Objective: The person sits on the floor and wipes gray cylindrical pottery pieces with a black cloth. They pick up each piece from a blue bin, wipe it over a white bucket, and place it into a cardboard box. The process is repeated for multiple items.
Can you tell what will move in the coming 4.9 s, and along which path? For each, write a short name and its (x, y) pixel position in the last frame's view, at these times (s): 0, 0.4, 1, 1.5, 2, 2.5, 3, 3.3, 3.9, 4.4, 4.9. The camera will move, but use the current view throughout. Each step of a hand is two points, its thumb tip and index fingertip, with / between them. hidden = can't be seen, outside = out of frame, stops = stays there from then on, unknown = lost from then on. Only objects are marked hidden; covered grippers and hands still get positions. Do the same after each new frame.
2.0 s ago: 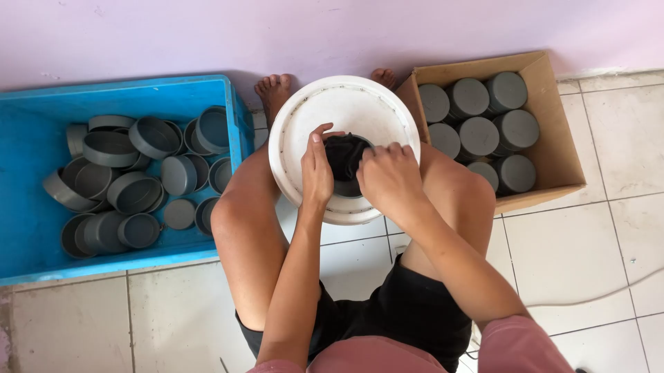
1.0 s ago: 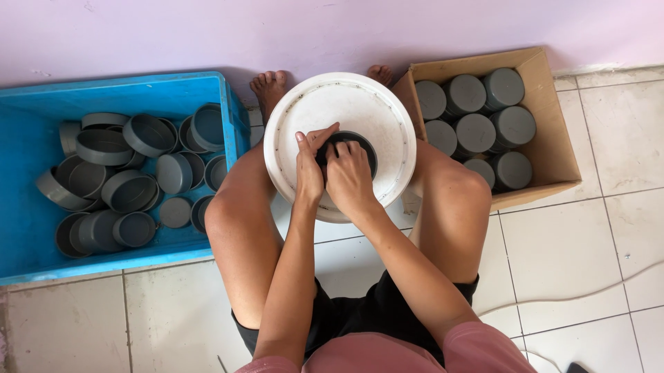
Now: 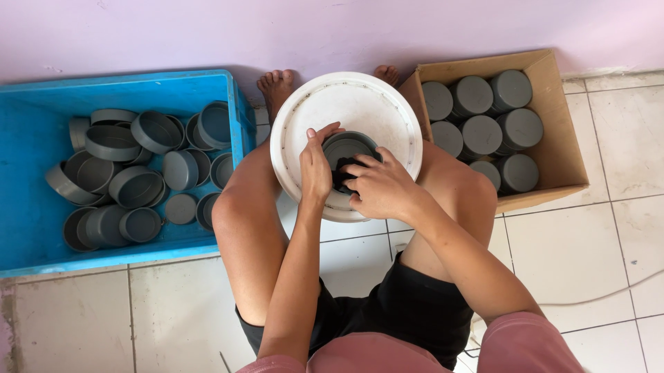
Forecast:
black cloth: (344, 174) (339, 169) (341, 156) (344, 172) (345, 168) (343, 169) (339, 163) (341, 157) (342, 165) (344, 160) (340, 172)
right hand: (353, 198)/(349, 188) (350, 185)/(341, 185) (351, 161)/(359, 160) (332, 167)/(362, 168) (356, 177)/(358, 168) (345, 169)/(347, 173) (339, 177)/(332, 165) (343, 152)/(345, 153) (343, 181)/(338, 171) (346, 157)/(345, 149) (334, 179)/(338, 166)

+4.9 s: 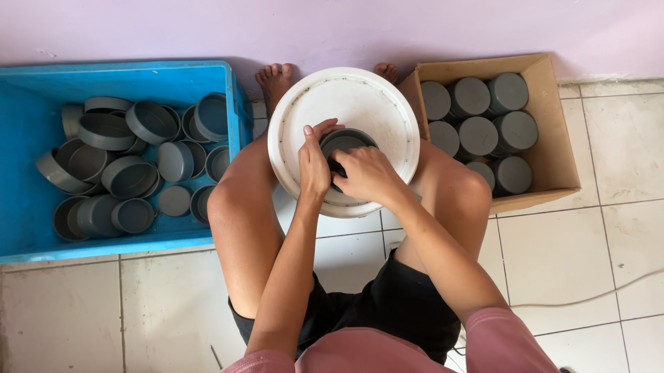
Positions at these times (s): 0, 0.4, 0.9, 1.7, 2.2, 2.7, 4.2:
black cloth: (337, 168) (344, 168) (375, 107) (363, 142) (360, 142) (367, 140) (356, 134)
left hand: (302, 127)/(338, 121) (299, 128)/(335, 116) (320, 148)/(343, 133) (358, 170)/(339, 142) (326, 141)/(319, 113) (319, 146)/(328, 124) (321, 138)/(334, 127)
right hand: (331, 174)/(334, 162) (334, 160)/(338, 159) (394, 109)/(388, 102) (377, 125)/(357, 126) (367, 127)/(354, 126) (385, 124)/(367, 123) (370, 117)/(360, 126)

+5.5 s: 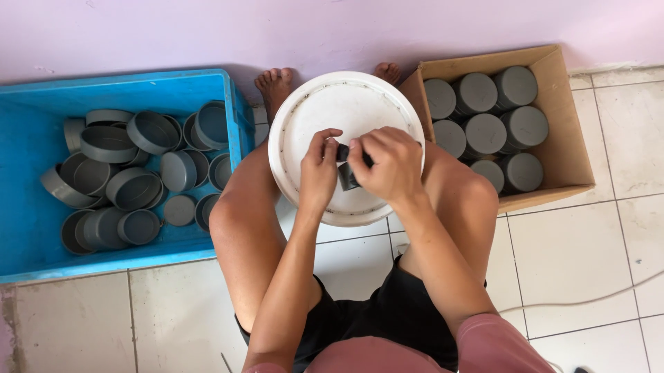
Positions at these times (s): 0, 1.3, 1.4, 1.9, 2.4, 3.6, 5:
black cloth: (352, 155) (347, 155) (348, 155) (374, 144) (349, 146) (342, 153) (344, 155)
left hand: (330, 142)/(341, 134) (325, 140)/(332, 127) (323, 139)/(331, 124) (307, 141)/(305, 128) (329, 139)/(332, 125) (322, 139)/(329, 128) (328, 147)/(331, 129)
right hand: (355, 141)/(362, 152) (349, 145)/(347, 151) (349, 142)/(347, 149) (398, 127)/(373, 130) (347, 133)/(349, 139) (344, 139)/(345, 146) (356, 146)/(351, 152)

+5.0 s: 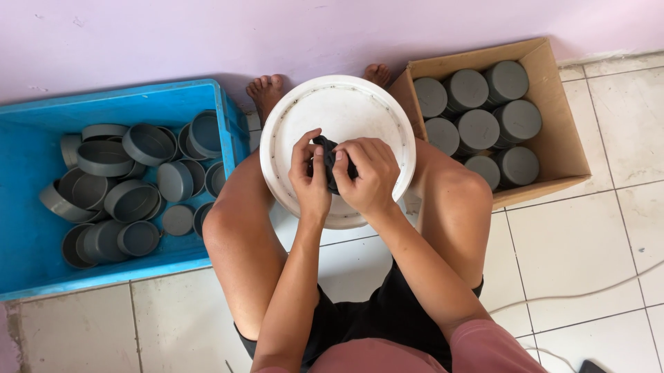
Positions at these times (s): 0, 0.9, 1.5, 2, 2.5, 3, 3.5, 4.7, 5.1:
gray cylindrical pottery piece: (334, 178) (331, 169) (333, 169) (329, 166) (350, 168) (350, 167) (347, 161) (338, 165) (340, 174)
black cloth: (330, 157) (352, 148) (336, 151) (351, 151) (354, 149) (351, 148) (374, 143) (363, 147) (348, 156)
left hand: (316, 151)/(317, 133) (295, 157)/(287, 133) (310, 148)/(313, 133) (286, 154)/(290, 141) (320, 147)/(321, 132) (327, 146)/(327, 127) (295, 150)/(295, 133) (284, 148)/(284, 132) (320, 144)/(323, 125)
right hand: (340, 149)/(337, 155) (371, 128)/(348, 138) (351, 134)/(339, 144) (366, 131)/(348, 137) (362, 130)/(364, 145) (345, 134)/(349, 139) (396, 124)/(379, 134) (381, 120)/(365, 133) (359, 136)/(355, 150)

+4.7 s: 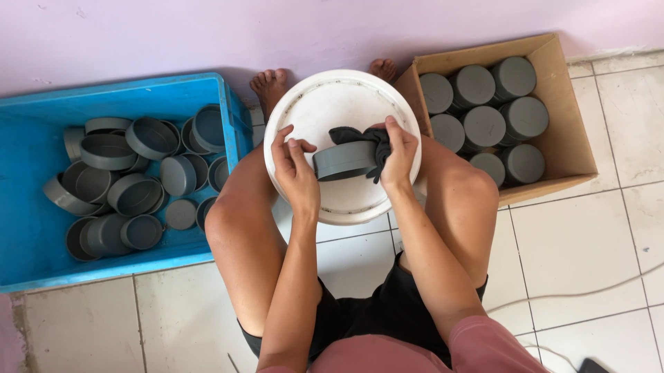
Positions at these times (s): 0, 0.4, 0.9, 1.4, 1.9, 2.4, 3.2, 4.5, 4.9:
gray cylindrical pottery piece: (344, 161) (347, 170) (347, 160) (347, 165) (348, 170) (346, 188) (359, 157) (353, 162) (350, 164)
black cloth: (369, 143) (355, 151) (356, 143) (364, 146) (355, 156) (346, 157) (348, 155) (368, 170) (364, 143)
left hand: (290, 143)/(290, 127) (326, 139)/(329, 121) (315, 140)/(321, 125) (315, 142)/(318, 127) (325, 137)/(326, 127) (324, 151)/(326, 131) (314, 138)/(309, 112) (310, 137)/(293, 119) (315, 137)/(299, 115)
right hand: (388, 116)/(371, 129) (367, 132)/(362, 145) (374, 118)/(358, 130) (397, 123)/(367, 136) (352, 126)/(350, 137) (351, 166)/(344, 155) (335, 178)/(325, 156) (363, 193)/(358, 165) (357, 138)/(362, 122)

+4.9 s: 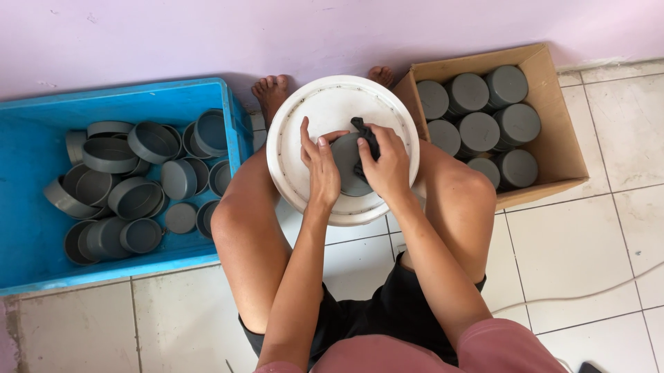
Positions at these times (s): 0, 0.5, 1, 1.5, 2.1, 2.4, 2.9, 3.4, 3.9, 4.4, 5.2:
gray cylindrical pottery piece: (352, 165) (356, 178) (366, 174) (354, 175) (350, 171) (348, 180) (340, 181) (354, 186) (356, 186) (348, 184) (350, 187)
black cloth: (365, 145) (374, 158) (384, 186) (371, 188) (378, 182) (363, 195) (373, 187) (377, 197) (387, 192) (360, 195) (362, 198)
left hand: (319, 137)/(303, 117) (325, 153)/(335, 125) (363, 162)/(373, 152) (328, 155)/(340, 148) (319, 148)/(317, 129) (331, 138)/(332, 119) (296, 142)/(301, 134) (326, 138)/(332, 125) (307, 143)/(312, 129) (336, 138)/(351, 133) (343, 133)/(363, 163)
right hand: (359, 140)/(363, 125) (365, 136)/(361, 130) (379, 142)/(383, 171) (351, 156)/(352, 147) (372, 142)/(365, 159) (345, 151)/(361, 181) (349, 145)/(350, 168) (355, 144)/(371, 173) (361, 152)/(367, 175) (338, 143)/(349, 172) (348, 148)/(361, 179)

